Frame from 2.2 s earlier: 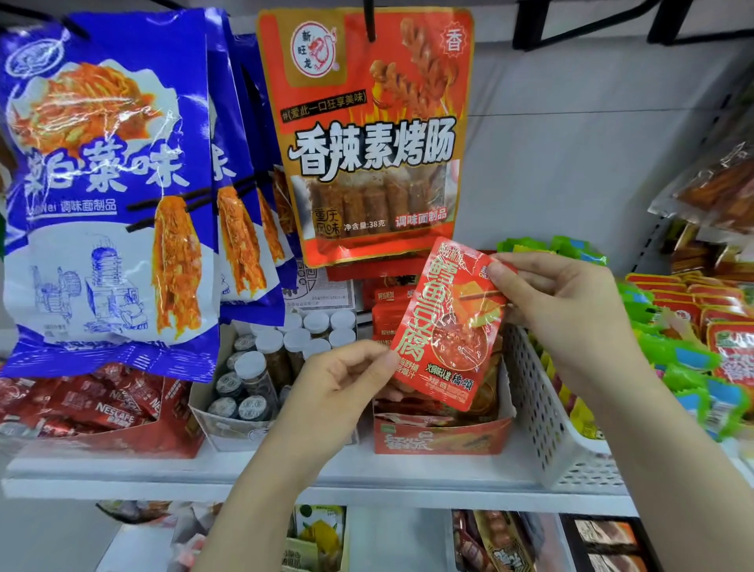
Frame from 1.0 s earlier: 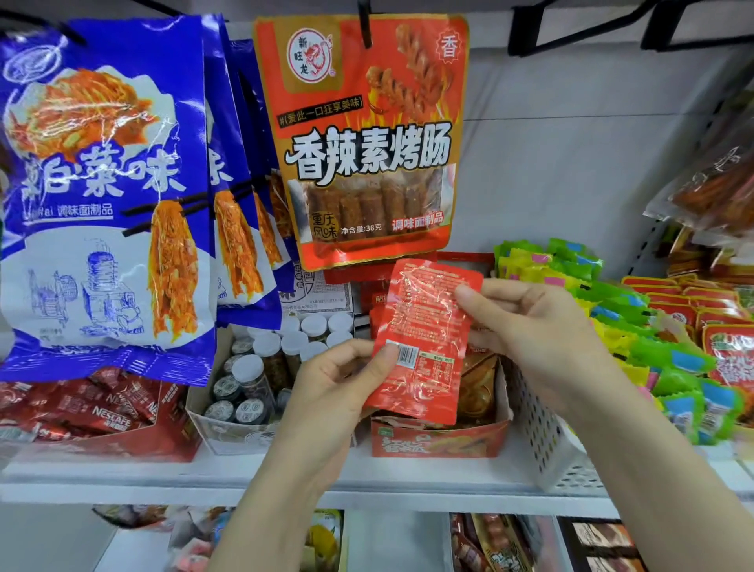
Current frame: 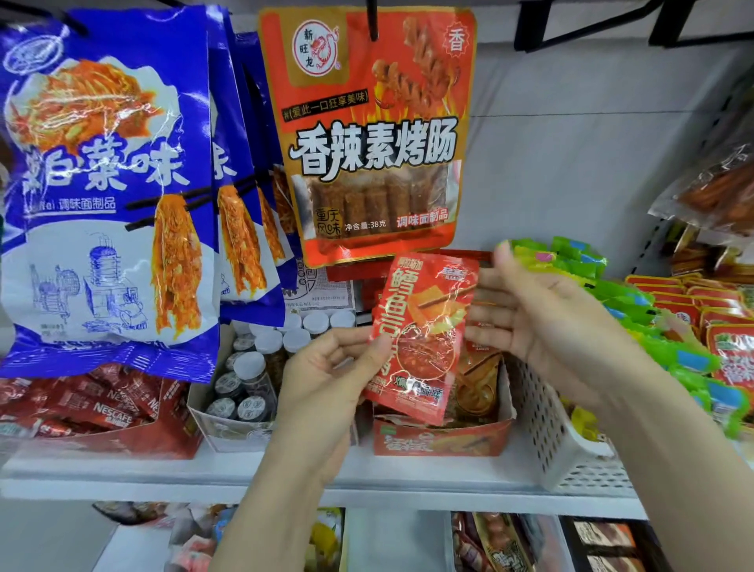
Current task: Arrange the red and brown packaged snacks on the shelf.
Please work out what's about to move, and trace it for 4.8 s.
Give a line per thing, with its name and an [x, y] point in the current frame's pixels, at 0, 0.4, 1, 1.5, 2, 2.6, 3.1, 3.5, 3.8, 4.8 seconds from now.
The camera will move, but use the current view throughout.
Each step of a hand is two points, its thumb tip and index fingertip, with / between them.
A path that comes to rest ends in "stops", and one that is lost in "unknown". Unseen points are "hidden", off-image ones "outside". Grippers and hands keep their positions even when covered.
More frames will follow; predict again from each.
red fish tofu snack packet: [421, 337] [452, 302] [406, 371] hidden hidden hidden hidden hidden hidden hidden
red fish tofu snack packet: hidden [403, 375] [403, 375] [406, 355] [457, 307] [461, 327] [457, 349] [467, 328] [520, 307] outside
left hand: [388, 344]/[388, 335] [374, 337]/[386, 351] [405, 392]/[404, 409] [401, 381]/[401, 394] [395, 378]/[400, 387] [413, 373]/[424, 366] [421, 353]/[418, 358] [422, 366]/[426, 396] [503, 371]/[502, 352] outside
right hand: [491, 251]/[446, 281] [492, 263]/[494, 258] [426, 357]/[421, 346] [425, 347]/[428, 326] [477, 260]/[483, 254] [495, 264]/[497, 257] [471, 302]/[465, 291] [500, 268]/[493, 255] [611, 259]/[608, 248] outside

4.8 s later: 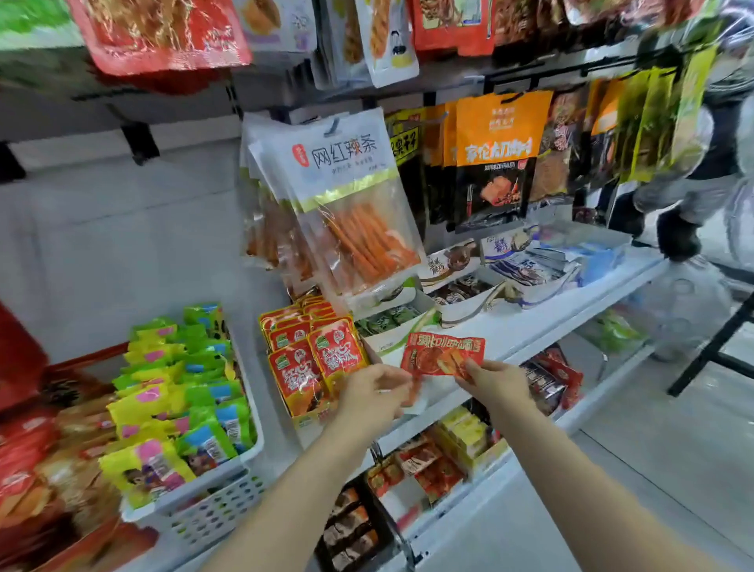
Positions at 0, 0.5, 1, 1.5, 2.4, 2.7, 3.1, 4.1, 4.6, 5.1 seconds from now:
red fish tofu snack packet: [442, 356] [464, 349] [464, 349] hidden hidden hidden hidden hidden hidden hidden
left hand: [405, 386]/[411, 379] [254, 378]/[268, 361] outside outside outside outside outside outside outside outside
right hand: [462, 361]/[460, 368] [332, 357]/[326, 352] outside [0, 491]/outside outside outside outside outside outside outside

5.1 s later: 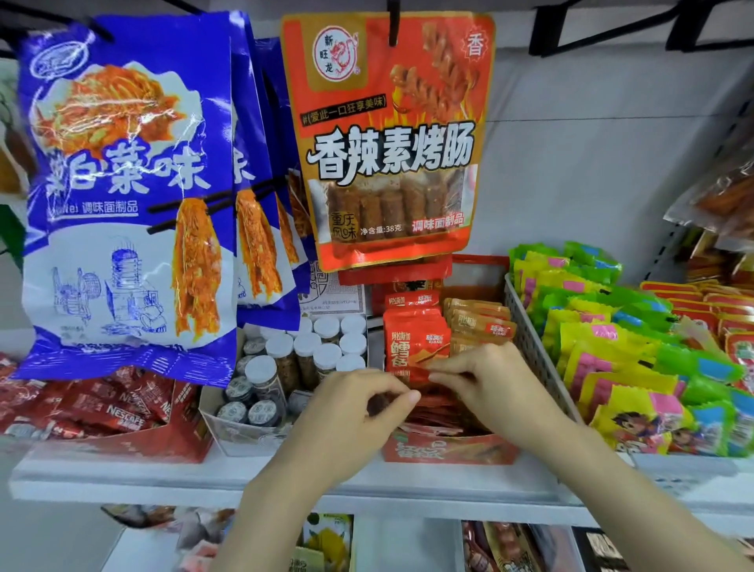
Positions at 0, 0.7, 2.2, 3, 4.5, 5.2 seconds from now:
red fish tofu snack packet: [415, 357] [412, 353] [473, 317] [467, 331] [418, 389] hidden
left hand: [415, 389]/[420, 391] [412, 381]/[401, 406] [428, 365]/[436, 380] [450, 354]/[442, 351] [412, 382]/[413, 381] [417, 382]/[423, 387]
right hand: [430, 374]/[420, 363] [421, 358]/[427, 336] [500, 259]/[497, 260] [500, 275]/[494, 280] [428, 378]/[418, 370] [422, 353]/[428, 340]

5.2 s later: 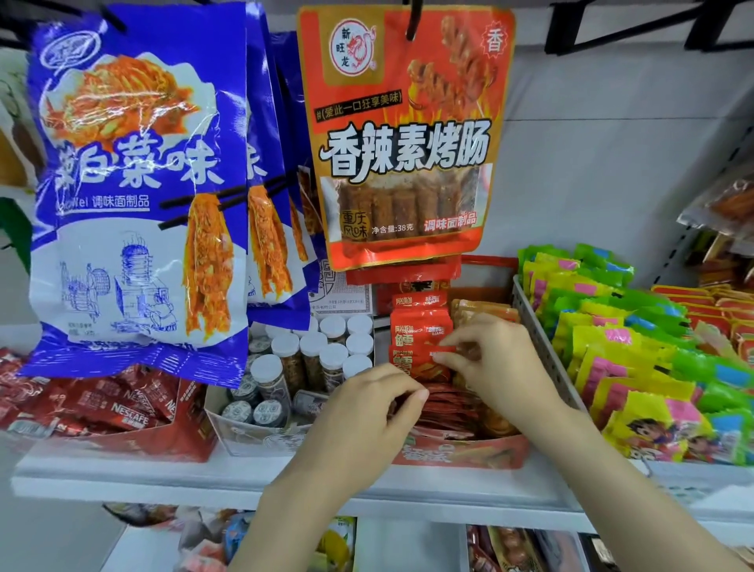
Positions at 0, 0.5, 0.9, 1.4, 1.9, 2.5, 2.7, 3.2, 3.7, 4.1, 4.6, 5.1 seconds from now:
red fish tofu snack packet: [421, 354] [485, 297] [490, 306] [475, 330] [466, 335] [474, 348] [461, 346] [462, 330] [421, 359] hidden hidden hidden
red fish tofu snack packet: hidden hidden hidden [419, 347] [419, 347] [419, 347] [419, 347] [419, 347] [419, 347] [419, 347] [429, 344] [473, 317]
left hand: [426, 384]/[432, 389] [422, 358]/[430, 352] [450, 359]/[461, 352] [483, 349]/[510, 354] [438, 344]/[429, 342] [441, 349]/[433, 337] [433, 345]/[425, 340] [450, 387]/[442, 391] [420, 365]/[418, 337] [420, 378]/[424, 374] [413, 375]/[420, 377] [423, 335]/[433, 329]
right hand: [430, 354]/[436, 342] [523, 245]/[524, 240] [529, 253]/[526, 252] [510, 270]/[494, 261] [498, 285]/[482, 281] [541, 244]/[488, 264] [496, 296]/[485, 286] [476, 298]/[475, 287] [420, 351]/[444, 382] [445, 338]/[443, 307] [444, 322]/[446, 318] [490, 263]/[489, 256]

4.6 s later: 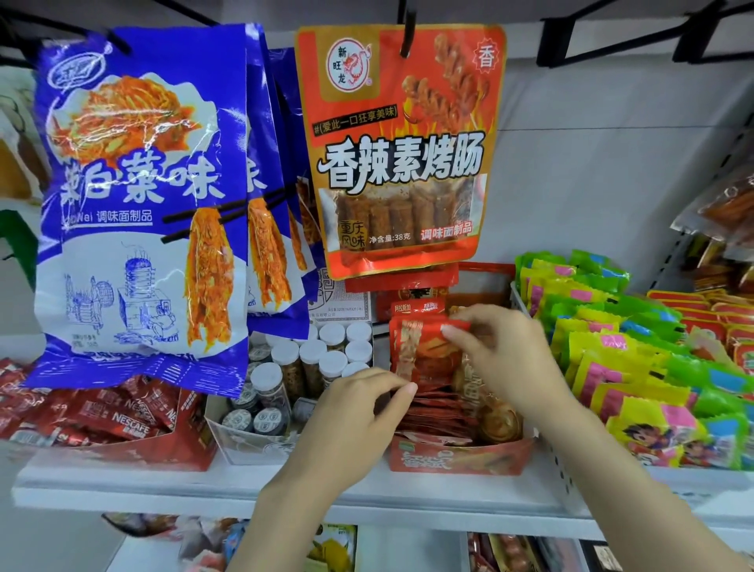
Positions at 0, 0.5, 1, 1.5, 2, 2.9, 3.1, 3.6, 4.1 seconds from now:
red fish tofu snack packet: [426, 351] [468, 326] [474, 341] [473, 318] [476, 328] [501, 292] [476, 321] [421, 356] hidden
red fish tofu snack packet: hidden hidden hidden [441, 354] [441, 354] [441, 354] [441, 354] [424, 351] [413, 349]
left hand: [411, 383]/[419, 384] [421, 343]/[430, 337] [432, 378]/[426, 366] [470, 374]/[490, 372] [437, 365]/[436, 364] [413, 345]/[410, 327] [448, 392]/[439, 370] [429, 377]/[419, 347] [420, 390]/[422, 382]
right hand: [442, 329]/[444, 325] [485, 271]/[484, 265] [486, 277]/[482, 277] [488, 266]/[463, 263] [495, 277]/[479, 282] [520, 256]/[520, 250] [484, 291]/[482, 284] [431, 354]/[431, 381] [430, 348]/[432, 328]

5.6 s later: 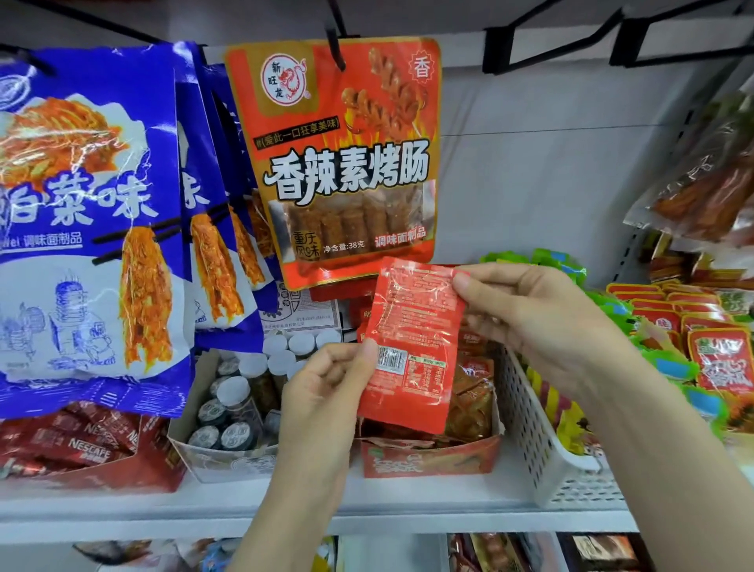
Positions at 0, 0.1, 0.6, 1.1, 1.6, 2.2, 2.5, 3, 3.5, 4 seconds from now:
red fish tofu snack packet: [412, 344] [411, 332] [430, 351] [462, 287] [384, 355] hidden hidden hidden hidden hidden
red fish tofu snack packet: hidden hidden hidden [387, 352] [387, 352] [387, 352] [385, 353] [425, 325] [407, 327] [408, 340]
left hand: [369, 342]/[388, 352] [335, 328]/[398, 339] [394, 361]/[391, 361] [358, 343]/[373, 325] [402, 396]/[408, 385] [392, 396]/[394, 372] [391, 397]/[393, 370] [391, 368]/[392, 377] [401, 338]/[447, 356] [384, 356]/[379, 344]
right hand: [458, 276]/[438, 283] [460, 273]/[440, 273] [477, 248]/[437, 280] [490, 256]/[487, 250] [404, 354]/[398, 345] [410, 341]/[404, 318] [393, 358]/[397, 351] [446, 267]/[444, 269] [453, 270]/[441, 264] [439, 286]/[424, 278]

